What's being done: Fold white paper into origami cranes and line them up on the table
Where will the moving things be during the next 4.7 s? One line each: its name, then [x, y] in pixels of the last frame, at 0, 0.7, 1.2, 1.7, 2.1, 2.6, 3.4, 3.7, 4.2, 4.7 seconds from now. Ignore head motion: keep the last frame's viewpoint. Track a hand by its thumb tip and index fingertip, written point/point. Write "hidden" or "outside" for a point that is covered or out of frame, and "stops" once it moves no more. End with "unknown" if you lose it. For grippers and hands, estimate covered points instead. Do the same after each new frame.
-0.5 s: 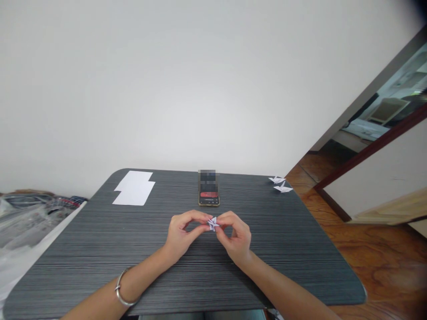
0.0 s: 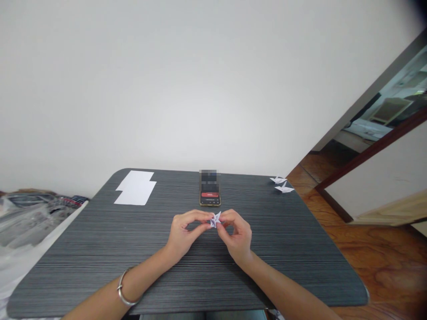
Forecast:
white origami paper crane: [216, 220] [213, 221] [212, 220] [212, 220] [211, 217] [211, 213] [210, 211] stops
left hand: [211, 224]/[213, 222] [210, 222]/[209, 224] [210, 222]/[208, 223] [210, 221]/[208, 222] [210, 222]/[208, 221] [211, 220]/[207, 215] [210, 219]/[209, 212] [211, 221]/[209, 214] [209, 219]/[206, 213] [208, 217]/[207, 211]
right hand: [218, 223]/[218, 224] [216, 224]/[215, 224] [215, 224]/[213, 224] [214, 225]/[213, 222] [215, 224]/[213, 220] [215, 217]/[215, 217] [212, 223]/[213, 217] [211, 221]/[213, 221] [213, 218]/[209, 221] [214, 216]/[209, 219]

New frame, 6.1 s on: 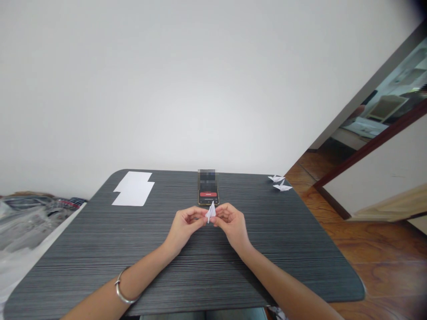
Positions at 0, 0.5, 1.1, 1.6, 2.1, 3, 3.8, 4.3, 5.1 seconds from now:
white origami paper crane: [211, 212] [210, 212] [210, 213] [209, 213] [209, 213] [209, 211] [210, 210] [209, 216] [212, 227]
left hand: [209, 220]/[209, 215] [211, 222]/[209, 215] [209, 221]/[209, 216] [207, 220]/[208, 216] [208, 220]/[209, 214] [208, 220]/[205, 213] [208, 217]/[206, 215] [205, 218]/[207, 219] [211, 231]/[210, 234]
right hand: [209, 219]/[215, 214] [209, 219]/[211, 217] [211, 218]/[212, 220] [208, 217]/[211, 214] [209, 218]/[210, 219] [210, 218]/[211, 218] [208, 219]/[209, 222] [209, 223]/[212, 226] [210, 225]/[206, 229]

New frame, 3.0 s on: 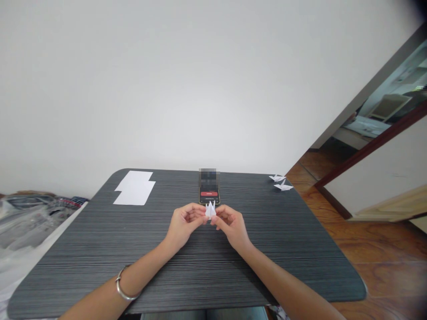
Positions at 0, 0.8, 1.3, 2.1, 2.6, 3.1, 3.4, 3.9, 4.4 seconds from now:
white origami paper crane: [210, 211] [211, 209] [210, 215] [213, 226] [214, 223] [214, 221] [212, 223] [211, 220] [207, 219]
left hand: [209, 219]/[206, 212] [209, 216]/[207, 214] [206, 217]/[208, 219] [212, 230]/[211, 233] [210, 227]/[211, 228] [209, 225]/[210, 227] [209, 227]/[209, 228] [207, 222]/[207, 226] [202, 209]/[205, 216]
right hand: [211, 217]/[212, 217] [209, 218]/[210, 221] [210, 222]/[213, 225] [211, 225]/[207, 229] [212, 223]/[210, 227] [210, 224]/[210, 229] [209, 225]/[208, 228] stops

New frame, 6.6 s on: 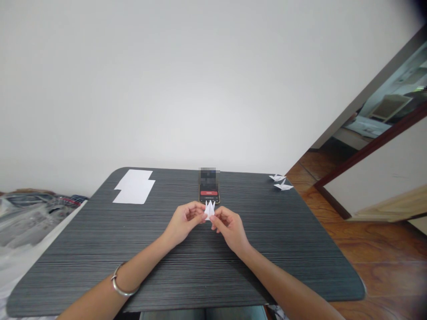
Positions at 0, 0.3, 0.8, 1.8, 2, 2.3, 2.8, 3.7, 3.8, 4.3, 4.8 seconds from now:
white origami paper crane: [209, 210] [208, 211] [210, 217] [209, 218] [209, 218] [209, 218] [209, 218] [208, 219] [208, 218] stops
left hand: [209, 215]/[208, 211] [210, 215]/[205, 218] [212, 218]/[206, 223] [214, 222]/[208, 229] [214, 222]/[205, 229] [213, 221]/[203, 229] [212, 221]/[204, 229] [214, 222]/[201, 231] [214, 221]/[203, 230] [213, 221]/[208, 223] [212, 220]/[210, 221]

